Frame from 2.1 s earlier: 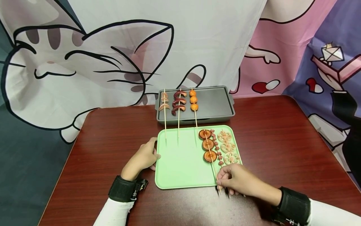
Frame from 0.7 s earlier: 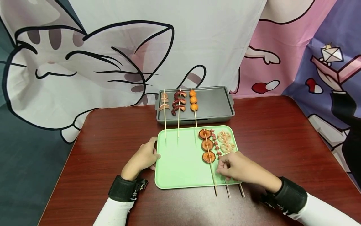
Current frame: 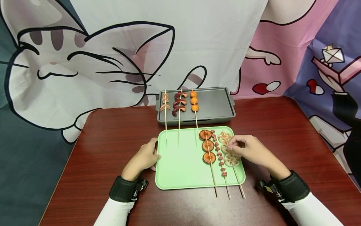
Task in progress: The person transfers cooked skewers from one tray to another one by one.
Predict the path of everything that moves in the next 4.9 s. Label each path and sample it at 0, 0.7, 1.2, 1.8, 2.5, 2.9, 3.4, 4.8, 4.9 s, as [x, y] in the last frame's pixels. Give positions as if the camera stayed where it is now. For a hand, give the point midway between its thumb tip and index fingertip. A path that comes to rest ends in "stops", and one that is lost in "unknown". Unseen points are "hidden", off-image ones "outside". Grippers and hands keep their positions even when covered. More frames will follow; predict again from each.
left hand: [156, 147] [156, 147] [156, 147] [156, 147] [150, 134] [154, 122] [168, 112] [194, 129] [194, 128]
right hand: [224, 149] [233, 144] [233, 149] stops

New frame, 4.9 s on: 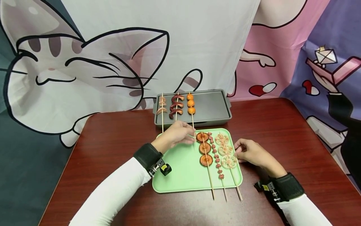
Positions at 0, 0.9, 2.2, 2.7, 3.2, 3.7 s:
orange ball skewer: [192, 112] [191, 112] [190, 117] [189, 125] [188, 135] [189, 145]
left hand: [191, 131] [192, 130] [190, 143] [187, 154] [187, 165] [188, 177]

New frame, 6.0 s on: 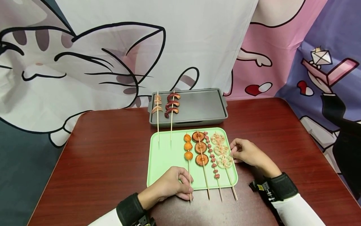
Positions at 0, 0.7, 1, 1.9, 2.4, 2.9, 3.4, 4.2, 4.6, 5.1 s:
left hand: [190, 187] [187, 187] [186, 180] [165, 149] [149, 125] [150, 115] [163, 120] [169, 128] stops

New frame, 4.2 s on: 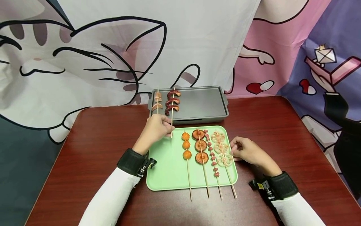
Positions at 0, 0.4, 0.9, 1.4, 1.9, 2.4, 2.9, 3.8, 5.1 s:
dark red octopus tentacle skewer: [173, 109] [173, 110] [174, 108] [173, 108] [173, 111] [171, 118] [172, 125] [172, 142] [172, 159]
left hand: [169, 126] [169, 125] [169, 123] [170, 126] [170, 133] [168, 142] [168, 150] [168, 168] [170, 183]

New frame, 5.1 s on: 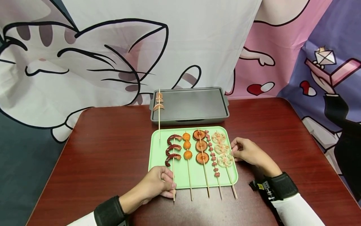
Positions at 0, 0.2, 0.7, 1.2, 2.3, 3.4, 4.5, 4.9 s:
left hand: [171, 182] [171, 182] [172, 182] [169, 181] [148, 125] [150, 122] [154, 126] [155, 131]

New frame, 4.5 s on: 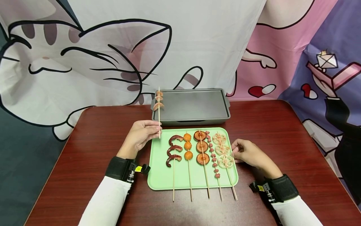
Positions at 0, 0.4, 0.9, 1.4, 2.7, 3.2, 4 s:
pale shrimp skewer: [159, 108] [160, 110] [163, 119] [162, 126] [161, 153] [160, 156] hidden
left hand: [155, 126] [156, 131] [158, 143] [156, 152] [154, 183] [154, 184] unknown

